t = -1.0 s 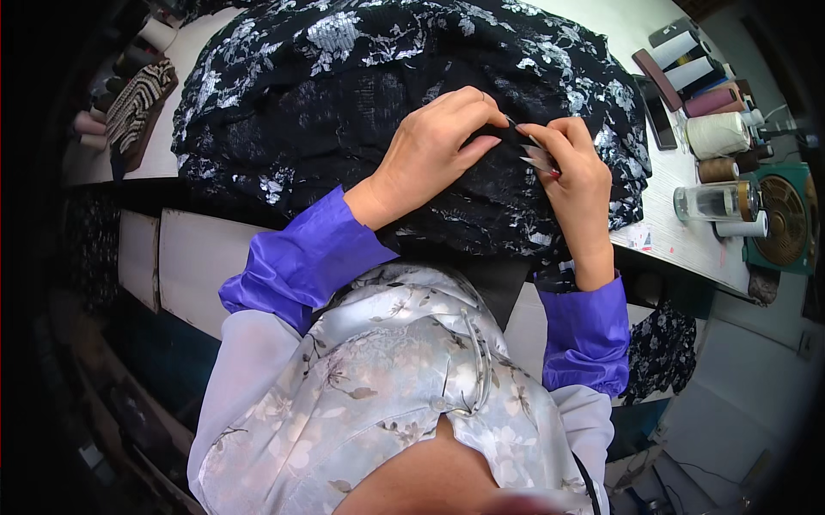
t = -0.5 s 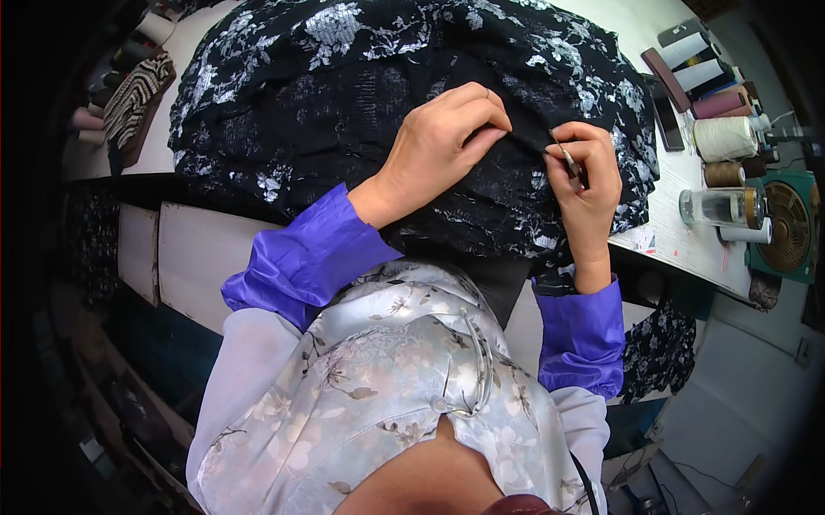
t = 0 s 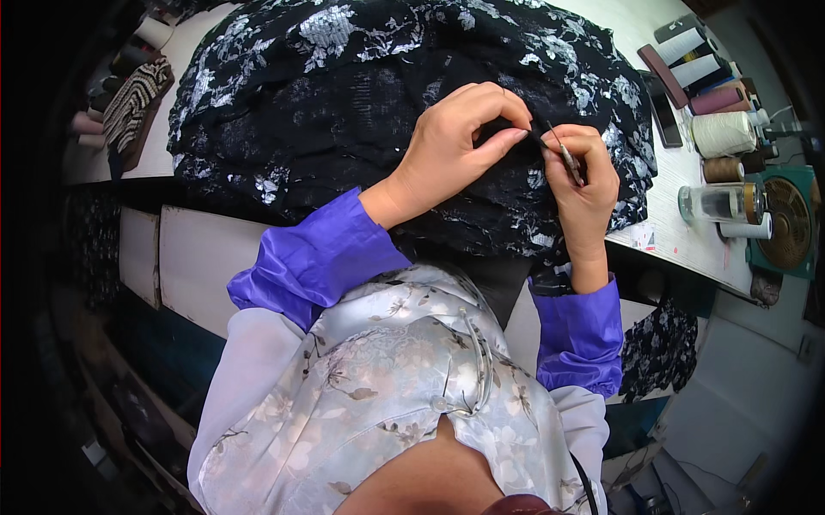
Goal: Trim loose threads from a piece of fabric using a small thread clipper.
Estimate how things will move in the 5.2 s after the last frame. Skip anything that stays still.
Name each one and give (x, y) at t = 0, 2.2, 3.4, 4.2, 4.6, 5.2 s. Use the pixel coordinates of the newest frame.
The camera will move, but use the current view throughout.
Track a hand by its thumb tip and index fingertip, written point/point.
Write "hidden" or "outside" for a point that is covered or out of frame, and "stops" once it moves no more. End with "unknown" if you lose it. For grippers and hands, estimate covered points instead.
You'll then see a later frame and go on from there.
black fabric with silver flowers: (406, 113) (419, 115) stops
small thread clipper: (575, 170) (579, 234) (612, 209) (596, 215) stops
thin metal hook needle: (559, 143) (554, 214) (585, 177) (564, 177) stops
left hand: (512, 132)/(517, 127) (526, 153)/(530, 186) (519, 174)/(521, 162) (527, 171)/(523, 164) (522, 174)/(522, 160) (522, 177)/(521, 161)
right hand: (544, 151)/(556, 145) (551, 210)/(557, 199) (580, 187)/(580, 177) (568, 198)/(562, 168) (564, 192)/(557, 166) (563, 188)/(555, 162)

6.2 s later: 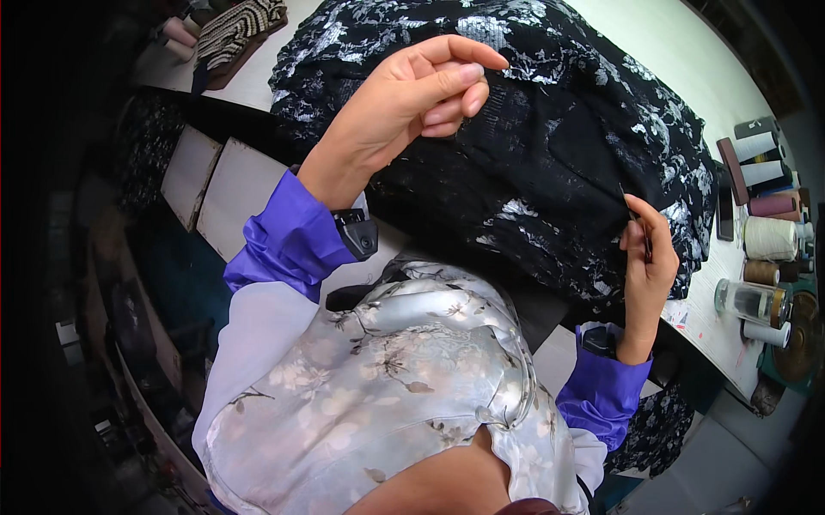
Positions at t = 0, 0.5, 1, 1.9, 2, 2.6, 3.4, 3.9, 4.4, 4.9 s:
black fabric with silver flowers: (509, 135) (509, 135) (509, 135) (521, 130) (523, 130) stops
small thread clipper: (647, 242) (640, 242) (643, 241) (642, 254) (643, 257) (635, 254) (639, 265) (631, 253) (627, 251) (617, 241)
thin metal hook needle: (628, 206) (621, 211) (622, 207) (625, 216) (626, 219) (624, 226) (617, 222) (616, 216) (613, 216) (608, 208)
left hand: (478, 67)/(504, 64) (598, 168)/(613, 169) (644, 35)/(673, 36) (604, 191)/(604, 192) (605, 195)/(604, 195) (614, 205)/(611, 208) (606, 185)/(602, 192) (605, 176)/(603, 179) stops
right hand: (631, 225)/(628, 198) (621, 224)/(621, 200) (625, 224)/(624, 199) (637, 256)/(637, 215) (640, 260)/(640, 220) (627, 247)/(635, 222) (628, 264)/(633, 232) (619, 250)/(627, 221) (619, 248)/(625, 219) (619, 244)/(620, 214)

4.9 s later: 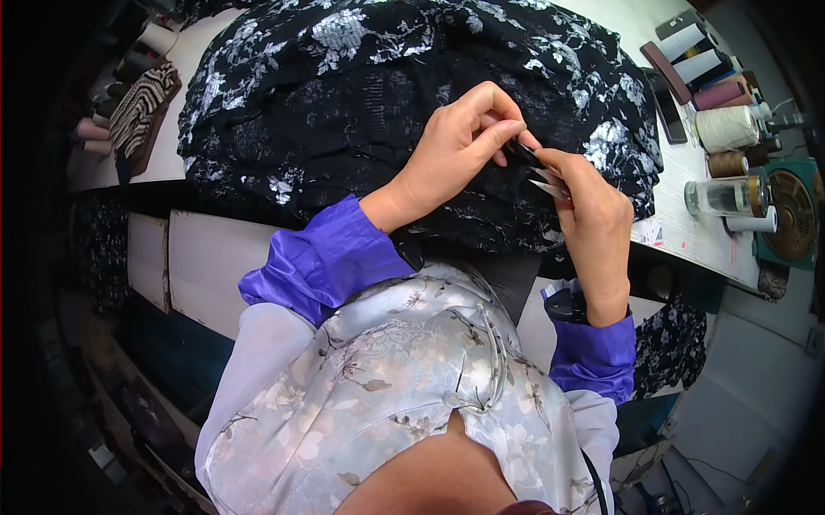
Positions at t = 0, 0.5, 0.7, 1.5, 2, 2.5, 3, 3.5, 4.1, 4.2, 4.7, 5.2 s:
small thread clipper: (553, 185) (556, 171) (564, 172) (575, 180) (579, 176) (591, 185) (614, 186) (597, 178) (562, 181) (551, 180) (582, 168) (574, 178)
thin metal hook needle: (532, 154) (535, 138) (535, 137) (542, 145) (548, 153) (553, 154) (578, 163) (560, 152) (545, 143) (546, 144) (546, 150) (544, 152)
left hand: (518, 122)/(515, 125) (506, 161)/(501, 159) (487, 180)/(481, 179) (515, 153)/(506, 149) (515, 117)/(517, 119) (522, 125)/(516, 128) (517, 130)/(512, 132) (501, 140)/(504, 134) (513, 110)/(518, 121) (516, 119)/(519, 128) (512, 117)/(516, 120) (521, 130)/(520, 130)
right hand: (557, 187)/(546, 157) (549, 171)/(542, 123) (549, 169)/(540, 127) (559, 176)/(547, 136) (556, 167)/(547, 141) (567, 172)/(555, 147) (588, 176)/(575, 152) (570, 170)/(559, 144) (563, 174)/(553, 140) (558, 175)/(551, 143) (556, 161)/(546, 147) (553, 171)/(548, 146)

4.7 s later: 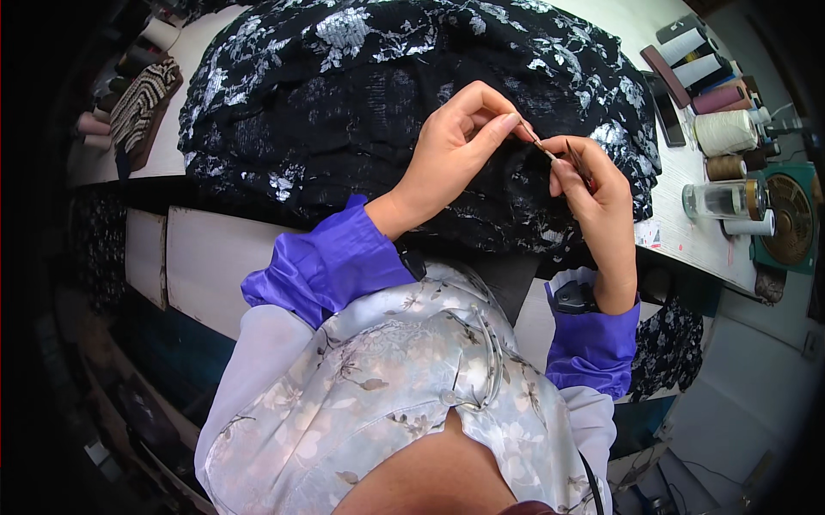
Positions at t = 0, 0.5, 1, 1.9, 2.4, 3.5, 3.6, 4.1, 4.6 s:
small thread clipper: (580, 169) (573, 178) (568, 185) (578, 190) (579, 194) (569, 192) (547, 188) (541, 189) (542, 194)
thin metal hook needle: (545, 151) (543, 153) (540, 157) (538, 160) (537, 165) (532, 164) (525, 168) hidden hidden
left hand: (511, 118)/(516, 121) (520, 130)/(520, 131) (519, 133)/(518, 137) (513, 122)/(505, 127) (512, 141)/(509, 141) (502, 161)/(499, 161) (502, 167)/(500, 168) (498, 169)/(495, 169) (496, 162)/(493, 161)
right hand: (554, 161)/(545, 147) (552, 171)/(547, 146) (550, 179)/(544, 151) (560, 190)/(547, 161) (562, 195)/(552, 164) (555, 197)/(542, 164) (540, 190)/(529, 160) (539, 190)/(525, 159) (537, 193)/(521, 163)

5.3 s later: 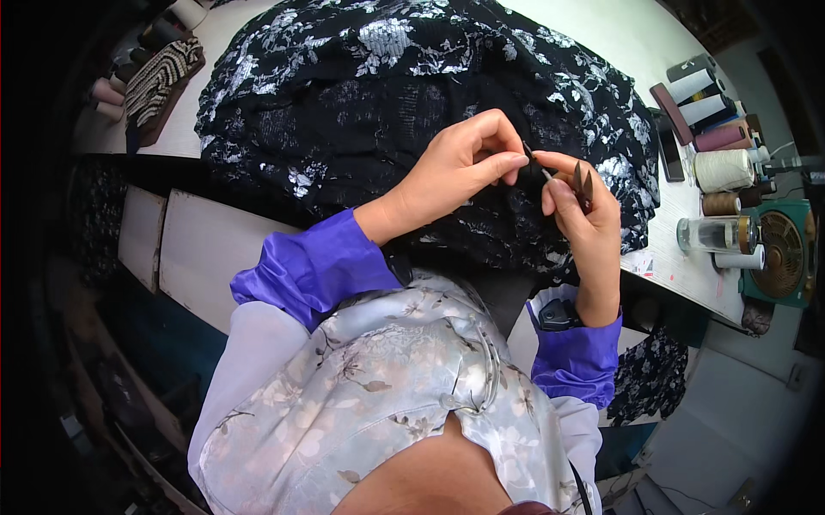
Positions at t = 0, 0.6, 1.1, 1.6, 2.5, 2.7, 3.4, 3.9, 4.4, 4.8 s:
small thread clipper: (583, 187) (587, 191) (585, 203) (577, 212) (581, 218) (577, 208) (585, 224) (590, 224) (585, 219) (580, 212)
thin metal hook needle: (543, 170) (546, 164) (548, 173) (540, 180) (542, 186) (542, 186) (550, 196) (556, 191) (554, 189) (550, 182)
left hand: (521, 160)/(518, 156) (521, 156)/(514, 163) (524, 136)/(522, 138) (520, 146)/(515, 151) (509, 151)/(511, 153) (515, 186)/(515, 182) (508, 171)/(523, 160) (526, 164)/(531, 162) (526, 164)/(533, 164) (529, 170)/(534, 166)
right hand: (552, 181)/(537, 157) (560, 181)/(549, 157) (565, 195)/(552, 165) (562, 210)/(549, 176) (566, 218)/(553, 185) (554, 202)/(542, 173) (560, 213)/(549, 187) (565, 210)/(557, 180) (563, 208)/(553, 180) (561, 205)/(550, 169)

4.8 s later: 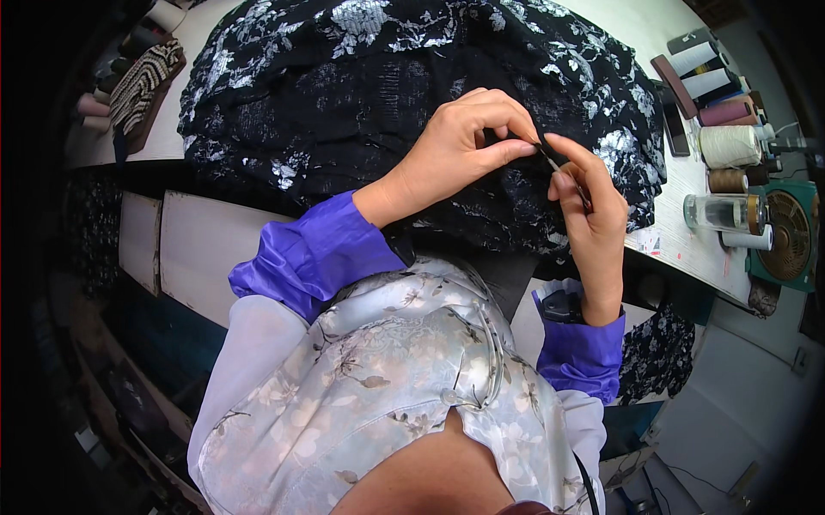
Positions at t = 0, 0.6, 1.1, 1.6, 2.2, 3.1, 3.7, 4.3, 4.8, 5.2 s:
small thread clipper: (583, 192) (590, 177) (581, 179) (593, 168) (599, 172) (548, 168) (547, 163) (592, 164) (587, 156) (606, 157)
thin metal hook needle: (549, 160) (547, 139) (545, 148) (555, 153) (557, 156) (544, 130) (545, 132) (600, 140) (574, 111) (620, 131)
left hand: (526, 147)/(531, 143) (519, 160)/(514, 156) (519, 130)/(516, 134) (521, 119)/(521, 123) (520, 124)/(519, 128) (493, 148)/(491, 148) (492, 148)/(493, 137) (525, 142)/(521, 135) (486, 127)/(503, 99) (520, 140)/(524, 130)
right hand: (562, 184)/(548, 145) (559, 161)/(552, 136) (556, 167)/(547, 139) (566, 167)/(553, 145) (567, 171)/(554, 149) (526, 178)/(537, 149) (526, 169)/(537, 156) (547, 153)/(561, 131) (540, 140)/(563, 134) (549, 140)/(570, 143)

